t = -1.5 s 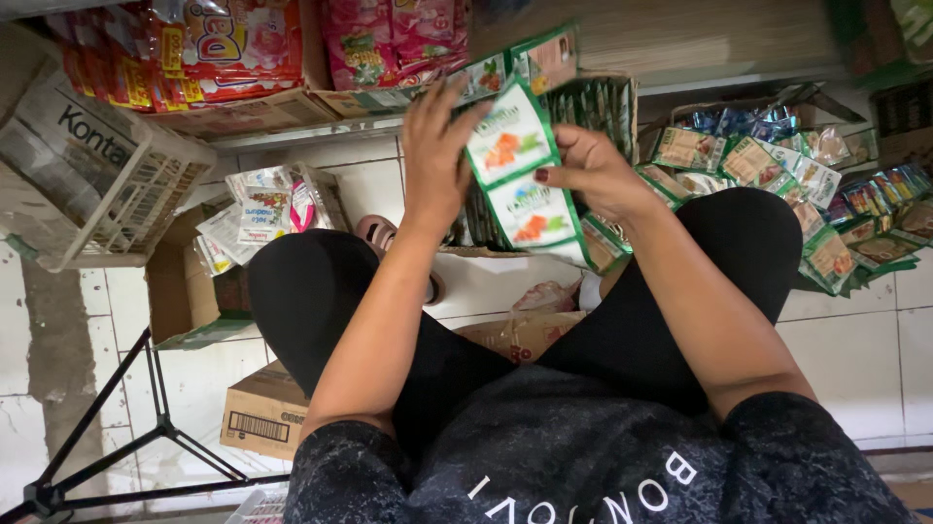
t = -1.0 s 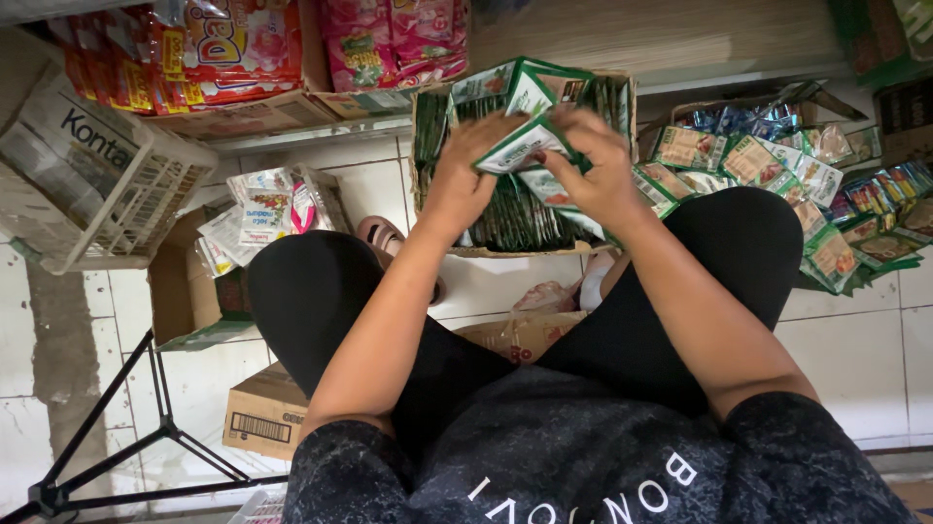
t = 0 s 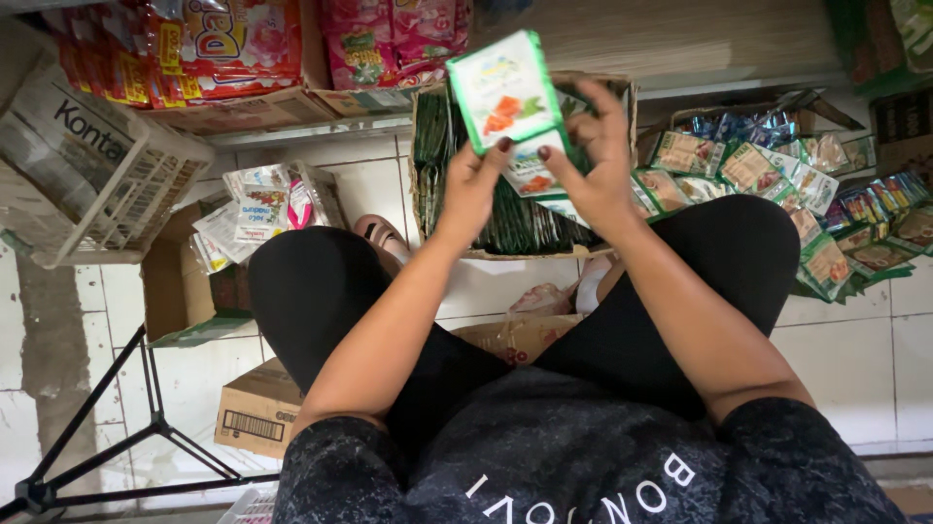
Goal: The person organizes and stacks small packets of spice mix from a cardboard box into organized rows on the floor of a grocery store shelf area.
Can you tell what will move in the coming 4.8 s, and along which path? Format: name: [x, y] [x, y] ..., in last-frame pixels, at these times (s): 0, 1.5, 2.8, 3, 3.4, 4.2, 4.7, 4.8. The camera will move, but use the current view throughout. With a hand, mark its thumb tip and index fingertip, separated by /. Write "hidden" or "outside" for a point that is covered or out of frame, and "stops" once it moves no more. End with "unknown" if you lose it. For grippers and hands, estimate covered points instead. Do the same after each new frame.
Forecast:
green-white turmeric sachet strip: [510, 114] [549, 160] [531, 155] [515, 174] [529, 108] [520, 124] [537, 130] [545, 139]
left hand: [502, 149]/[512, 137] [544, 195]/[537, 158] [501, 137]/[531, 146] [495, 144]/[498, 121] [505, 144]/[498, 108] [520, 189]/[490, 148] [532, 195]/[513, 160] [531, 197]/[514, 163]
right hand: [543, 151]/[582, 84] [576, 154]/[589, 145] [528, 210]/[528, 189] [512, 233]/[522, 212] [537, 172]/[592, 112] [529, 186]/[581, 111] [531, 158]/[550, 107] [542, 151]/[552, 124]

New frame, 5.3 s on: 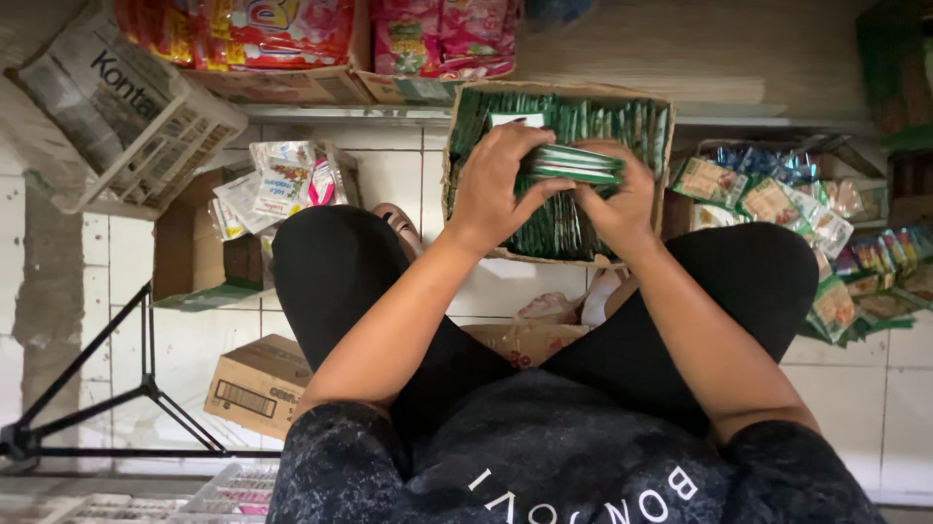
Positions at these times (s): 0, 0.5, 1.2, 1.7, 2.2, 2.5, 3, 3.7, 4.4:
green-white turmeric sachet strip: [566, 160] [531, 177] [546, 130] [528, 148] [539, 143] [555, 162] [588, 199] [584, 217] [572, 223]
left hand: [567, 183]/[542, 128] [472, 124]/[514, 124] [533, 170]/[524, 127] [521, 170]/[510, 131] [532, 150]/[517, 117] [546, 168]/[513, 135] [565, 257]/[555, 191] [565, 242]/[555, 178] [532, 160]/[501, 109]
right hand: [571, 178]/[581, 150] [549, 219]/[553, 196] [546, 173]/[584, 128] [545, 177]/[554, 136] [544, 172]/[558, 135] [565, 179]/[586, 123] [589, 211]/[623, 176] [575, 204]/[602, 189] [576, 179]/[585, 165]

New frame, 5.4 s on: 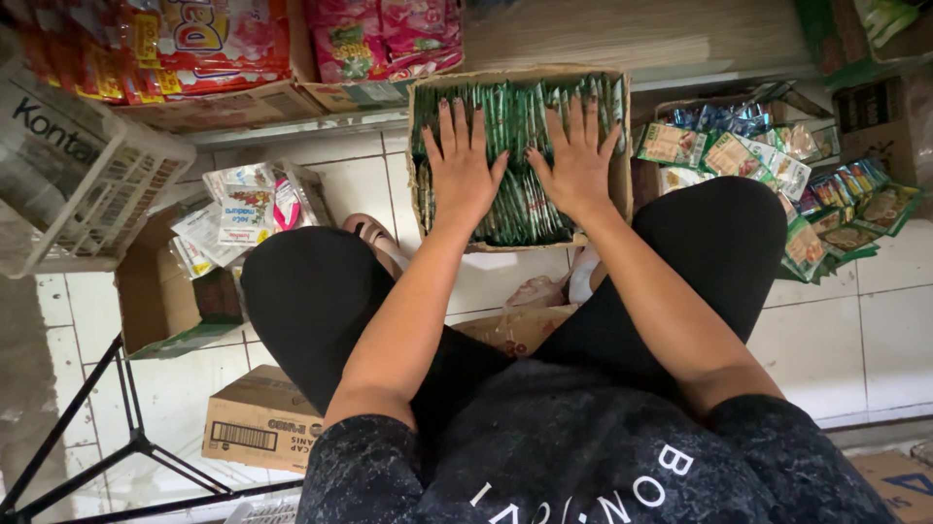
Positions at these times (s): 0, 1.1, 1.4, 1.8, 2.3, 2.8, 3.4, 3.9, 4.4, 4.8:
green-white coriander sachet strip: [736, 159] [736, 159] [736, 159] [736, 159] [761, 182] [752, 93] [523, 196] [410, 140] [546, 102] [592, 173]
left hand: [506, 155]/[476, 111] [509, 160]/[482, 112] [505, 161]/[480, 116] [502, 161]/[478, 117] [511, 152]/[487, 100] [571, 169]/[554, 96] [588, 218]/[564, 153] [332, 161]/[320, 73] [516, 161]/[532, 144] [531, 206]/[534, 215]
right hand: [531, 155]/[551, 110] [522, 163]/[548, 116] [560, 148]/[595, 84] [759, 106]/[762, 88] [723, 178]/[756, 139] [743, 119]/[798, 50] [518, 244]/[508, 163] [476, 191]/[446, 91] [574, 131]/[541, 67] [649, 104]/[629, 79]

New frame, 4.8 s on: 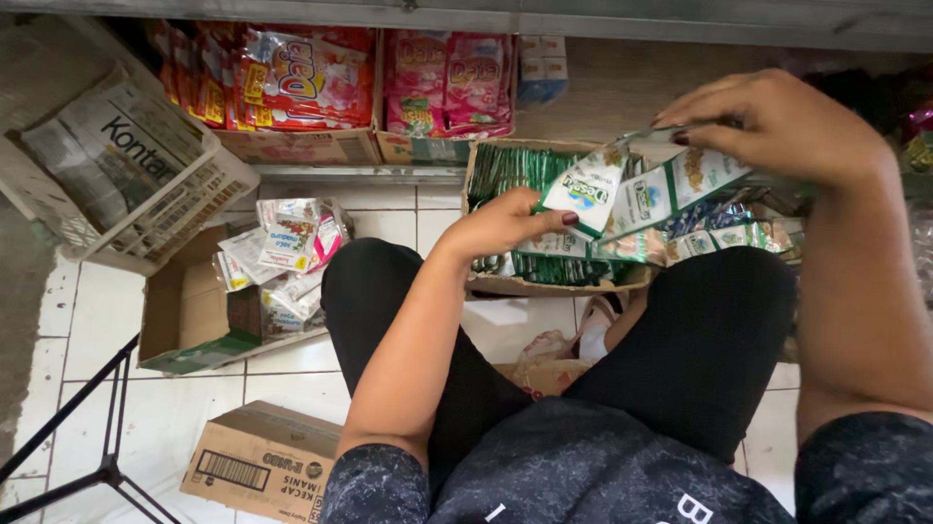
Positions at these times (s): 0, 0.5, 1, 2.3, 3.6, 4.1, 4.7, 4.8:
green-white coriander sachet strip: [630, 192] [611, 238] [618, 165] [563, 176] [555, 188] [569, 182] [590, 157] [594, 145]
left hand: [570, 221]/[566, 235] [517, 239]/[533, 230] [546, 201]/[558, 176] [529, 155]/[543, 141] [534, 155]/[540, 147] [572, 175]/[539, 148] [571, 203]/[573, 178] [561, 199]/[566, 178]
right hand: [685, 136]/[668, 119] [678, 202]/[652, 205] [667, 97]/[653, 104] [574, 189]/[584, 140] [589, 173]/[572, 147] [601, 162]/[585, 148] [633, 116]/[615, 110] [638, 102]/[621, 93]

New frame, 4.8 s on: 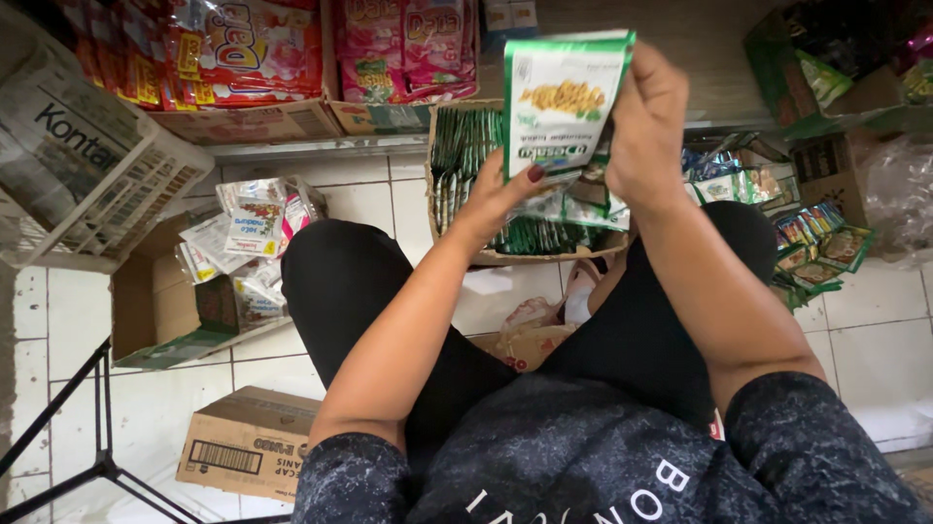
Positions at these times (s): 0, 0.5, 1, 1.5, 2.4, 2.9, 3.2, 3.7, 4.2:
green-white coriander sachet strip: [563, 114] [505, 119] [481, 129] [465, 142] [473, 134] [559, 169] [542, 139] [494, 118] [501, 126]
left hand: [536, 173]/[542, 148] [478, 113]/[497, 108] [432, 101]/[452, 90] [403, 98]/[424, 91] [407, 91]/[423, 80] [502, 129]/[518, 92] [555, 173]/[552, 146] [495, 126]/[501, 112] [509, 141]/[513, 129]
right hand: [609, 62]/[590, 53] [550, 137]/[571, 105] [507, 191]/[532, 139] [507, 221]/[515, 200] [540, 188]/[551, 170] [575, 172]/[591, 140] [551, 133]/[584, 77] [525, 99]/[550, 40] [521, 171]/[532, 88]

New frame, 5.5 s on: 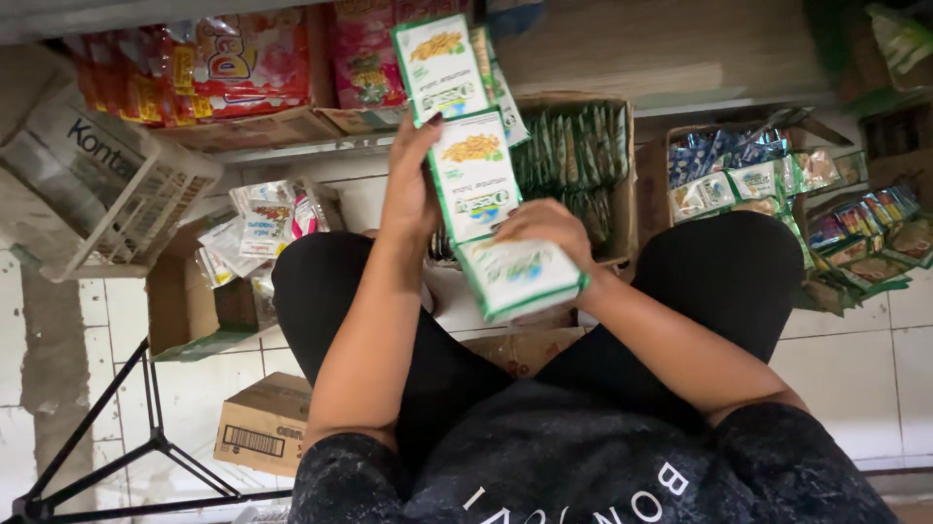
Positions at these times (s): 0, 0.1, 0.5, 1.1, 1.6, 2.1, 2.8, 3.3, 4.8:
green-white coriander sachet strip: [474, 172] [479, 160] [503, 144] [515, 197] [546, 167] [603, 160] [522, 207] [525, 184] [599, 159]
single green-white spice sachet: hidden hidden hidden hidden [546, 246] [546, 246] [494, 131] [516, 129] hidden
left hand: [437, 130]/[440, 95] [445, 133]/[444, 95] [481, 140]/[480, 109] [450, 144]/[516, 134] [481, 193]/[510, 134] [506, 153]/[524, 169] [421, 133]/[484, 117] [454, 155]/[487, 123] [518, 145]/[537, 116]
right hand: [507, 274]/[519, 235] [507, 259]/[528, 206] [508, 201]/[552, 134] [517, 248]/[545, 169] [514, 218]/[576, 128] [549, 204]/[637, 140] [500, 261]/[566, 173] [498, 239]/[570, 152] [591, 162]/[612, 114]

